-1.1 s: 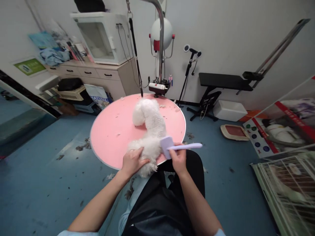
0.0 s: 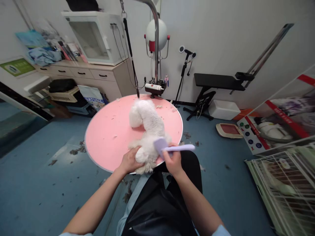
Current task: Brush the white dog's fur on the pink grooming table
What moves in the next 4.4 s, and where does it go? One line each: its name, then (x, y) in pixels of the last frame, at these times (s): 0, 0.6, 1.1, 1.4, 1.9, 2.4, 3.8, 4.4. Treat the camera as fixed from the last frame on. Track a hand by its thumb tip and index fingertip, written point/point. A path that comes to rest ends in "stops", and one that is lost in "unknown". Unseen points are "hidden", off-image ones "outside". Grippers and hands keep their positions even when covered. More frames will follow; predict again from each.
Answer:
lavender slicker brush: (168, 148) (158, 152) (158, 155) (159, 153) (158, 152) (158, 153) (167, 152) (168, 149)

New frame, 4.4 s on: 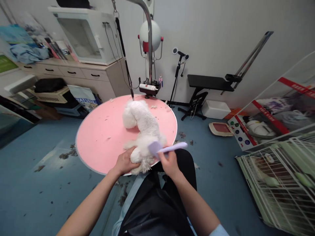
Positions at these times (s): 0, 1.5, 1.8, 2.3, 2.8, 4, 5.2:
lavender slicker brush: (162, 149) (159, 152) (167, 148) (162, 153) (158, 156) (170, 144) (153, 151)
left hand: (138, 162)/(136, 148) (145, 166)/(137, 150) (144, 168)/(137, 149) (152, 159)/(147, 144) (147, 160)/(145, 145) (145, 160)/(146, 145) unknown
right hand: (160, 151)/(161, 148) (161, 153)/(163, 150) (167, 152)/(169, 150) (165, 151)/(168, 150) (162, 154)/(164, 151) (162, 149)/(163, 146) (157, 147)/(158, 144)

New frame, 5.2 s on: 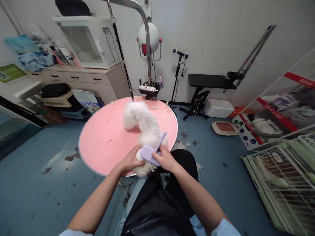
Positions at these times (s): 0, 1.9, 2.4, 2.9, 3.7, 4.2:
lavender slicker brush: (153, 152) (158, 147) (155, 151) (170, 140) (177, 133) (181, 137)
right hand: (157, 148)/(158, 145) (160, 147)/(162, 146) (157, 147)/(159, 146) (165, 142)/(167, 140) (170, 139)/(172, 138) (174, 144)/(176, 142)

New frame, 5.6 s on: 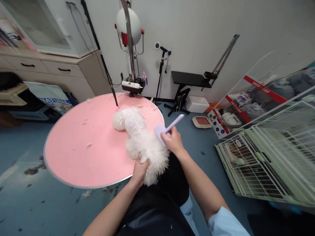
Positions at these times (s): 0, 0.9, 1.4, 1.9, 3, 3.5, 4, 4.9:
lavender slicker brush: (166, 130) (167, 125) (168, 136) (167, 143) (150, 156) (155, 152) (136, 158) (148, 150)
small fluffy white dog: (142, 140) (144, 140) (143, 140) (142, 141) (132, 150) (133, 153) stops
left hand: (152, 158)/(149, 152) (149, 154)/(151, 154) (150, 153)/(152, 154) (160, 156)/(157, 151) unknown
right hand: (159, 138)/(162, 135) (161, 135)/(162, 132) (167, 142)/(168, 139) (170, 142)/(171, 138) (150, 150)/(148, 151) (153, 151)/(154, 150) (141, 154)/(142, 148) (149, 155)/(152, 151)

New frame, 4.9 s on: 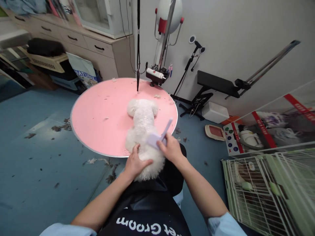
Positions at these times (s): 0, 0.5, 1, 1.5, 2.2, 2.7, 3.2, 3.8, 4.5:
lavender slicker brush: (158, 138) (156, 149) (157, 154) (168, 148) (173, 147) (169, 156) (191, 157) (176, 149) (166, 161)
left hand: (151, 160)/(139, 144) (152, 163)/(142, 146) (154, 162)/(143, 145) (155, 161)/(144, 144) (156, 160)/(147, 145) (150, 154)/(151, 148) (152, 153)/(152, 151) (159, 161)/(153, 151) (152, 156)/(148, 147)
right hand: (159, 143)/(162, 140) (159, 150)/(162, 146) (163, 150)/(165, 147) (167, 147)/(169, 144) (171, 149)/(173, 146) (175, 154)/(176, 152) (185, 155)/(188, 154) (173, 148)/(177, 144) (165, 153)/(163, 153)

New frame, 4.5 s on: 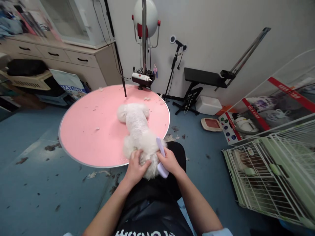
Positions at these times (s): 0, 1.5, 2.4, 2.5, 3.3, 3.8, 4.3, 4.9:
lavender slicker brush: (162, 161) (162, 159) (184, 149) (181, 151) (157, 169) (155, 169) (154, 178) (161, 144)
left hand: (148, 159)/(143, 151) (156, 161)/(152, 154) (157, 161)/(153, 153) (157, 160)/(153, 153) (153, 154)/(153, 157) (151, 154)/(151, 155) (144, 153)/(143, 155) (154, 160)/(153, 157)
right hand: (160, 153)/(159, 154) (168, 157)/(171, 154) (181, 150)/(180, 149) unknown

